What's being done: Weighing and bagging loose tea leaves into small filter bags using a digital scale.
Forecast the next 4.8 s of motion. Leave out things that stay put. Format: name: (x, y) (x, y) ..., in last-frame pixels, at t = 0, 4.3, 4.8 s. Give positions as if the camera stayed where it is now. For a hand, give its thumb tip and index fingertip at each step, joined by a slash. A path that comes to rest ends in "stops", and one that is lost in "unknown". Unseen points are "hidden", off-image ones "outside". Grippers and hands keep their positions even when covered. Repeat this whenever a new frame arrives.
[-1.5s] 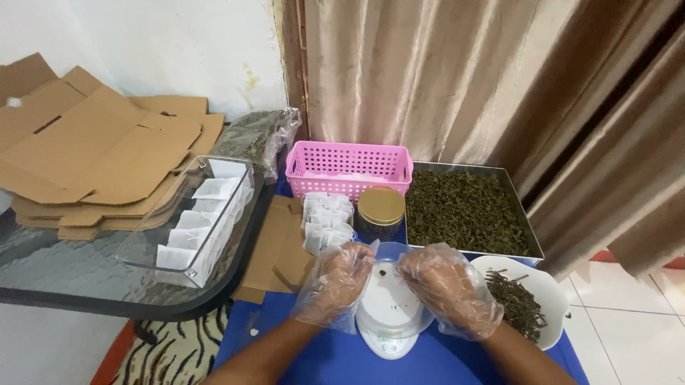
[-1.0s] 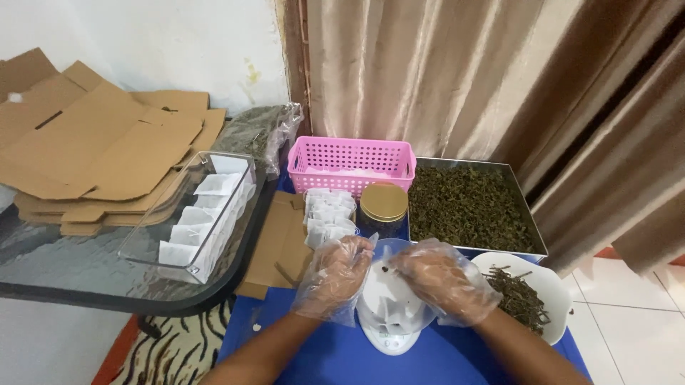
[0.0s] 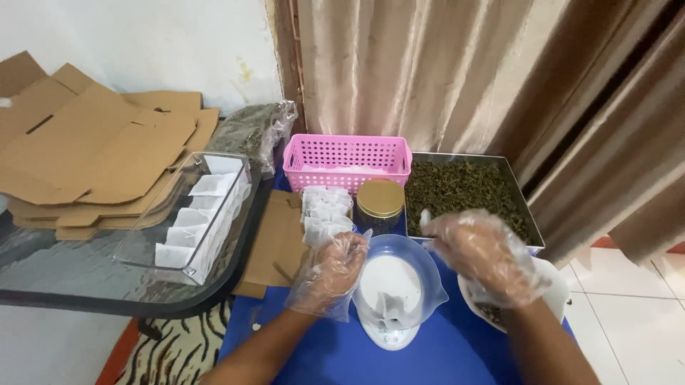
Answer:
filled white tea bag: (391, 308) (393, 301) (387, 264)
left hand: (360, 251)/(363, 247) (306, 215)/(313, 219) (385, 272)/(392, 238)
right hand: (439, 272)/(433, 285) (390, 304)/(385, 284) (412, 260)/(404, 259)

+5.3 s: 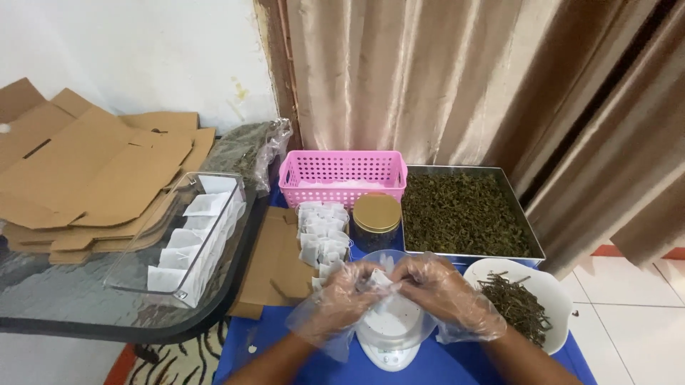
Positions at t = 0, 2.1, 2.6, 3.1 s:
filled white tea bag: (378, 282) hidden hidden (337, 286)
left hand: (393, 287)/(386, 273) (334, 186)/(329, 179) (332, 185)/(325, 178) (277, 162)/(295, 146)
right hand: (392, 286)/(390, 285) (431, 281)/(420, 259) (444, 277)/(438, 266) (441, 273)/(438, 266)

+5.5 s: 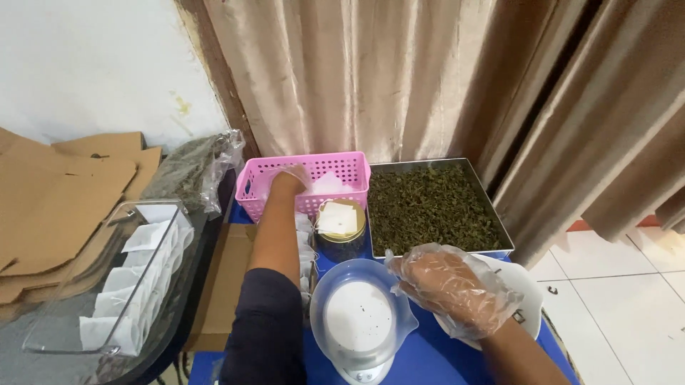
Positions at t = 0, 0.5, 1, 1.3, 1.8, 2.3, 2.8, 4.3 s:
bunch of empty white filter bags: hidden (306, 140) (336, 197) (332, 200) (314, 177) (324, 206) stops
empty white drawstring filter bag: hidden hidden hidden hidden hidden hidden (315, 217) (305, 282)
left hand: (299, 183)/(301, 185) (291, 147)/(285, 149) (318, 200)/(315, 199) (327, 209)/(322, 203) (316, 194)/(323, 178) (305, 238)/(315, 224) (295, 235)/(301, 227) (301, 277)/(299, 265)
right hand: (416, 262)/(412, 262) (400, 286)/(393, 269) (397, 245)/(378, 245) (347, 227)/(345, 210) (345, 224)/(347, 219) (357, 228)/(367, 227) (334, 228)/(337, 224) (326, 263)/(326, 268)

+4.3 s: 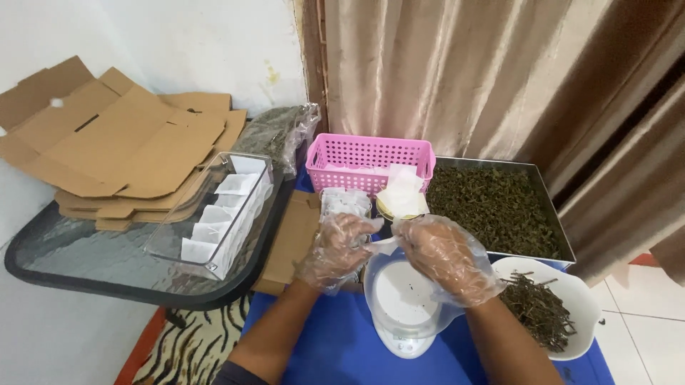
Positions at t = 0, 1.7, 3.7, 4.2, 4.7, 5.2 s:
left hand: (376, 242)/(374, 232) (362, 241)/(366, 235) (378, 243)/(375, 244) (366, 236)/(366, 238) (366, 234)/(364, 241) (375, 232)/(373, 236)
right hand: (408, 231)/(405, 236) (398, 236)/(397, 238) (439, 216)/(411, 210) (395, 231)/(393, 235) (393, 239)/(395, 241) (392, 240)/(390, 238)

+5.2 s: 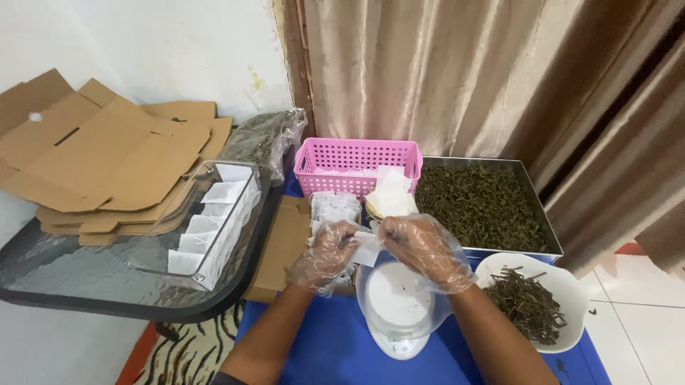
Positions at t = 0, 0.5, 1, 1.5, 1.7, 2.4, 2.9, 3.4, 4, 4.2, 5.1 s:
left hand: (363, 236)/(361, 240) (360, 238)/(357, 244) (362, 241)/(363, 242) (363, 242)/(366, 242) (361, 243)/(365, 242) (370, 247)/(365, 228) (366, 244)/(368, 240) (350, 240)/(359, 238) (360, 244)/(368, 242) stops
right hand: (379, 244)/(377, 242) (378, 241)/(379, 241) (375, 244)/(380, 243) (383, 240)/(384, 246) (388, 244)/(385, 250) (384, 246)/(372, 234) (388, 250)/(377, 235) (393, 238)/(393, 253) (436, 217)/(428, 214) (478, 204)/(476, 191) (447, 221)/(451, 223)

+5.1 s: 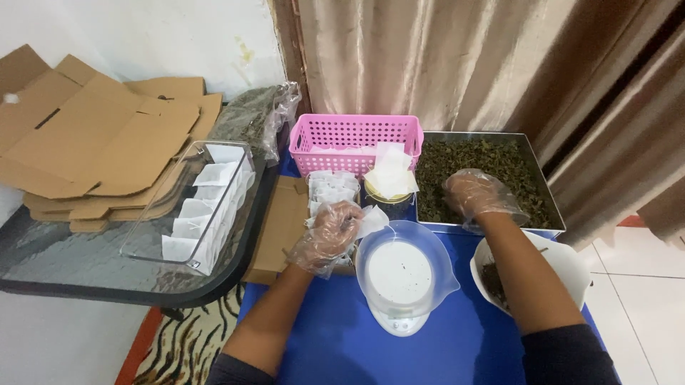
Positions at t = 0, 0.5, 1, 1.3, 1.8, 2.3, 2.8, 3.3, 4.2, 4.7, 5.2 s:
right hand: (448, 197)/(452, 199) (492, 202)/(497, 215) (532, 218)/(546, 228) (463, 188)/(474, 211) (478, 187)/(479, 196) (538, 204)/(557, 231) (493, 197)/(493, 193) (463, 210)/(464, 210) (526, 229)/(526, 232) (474, 200)/(474, 209) (522, 228)/(519, 229)

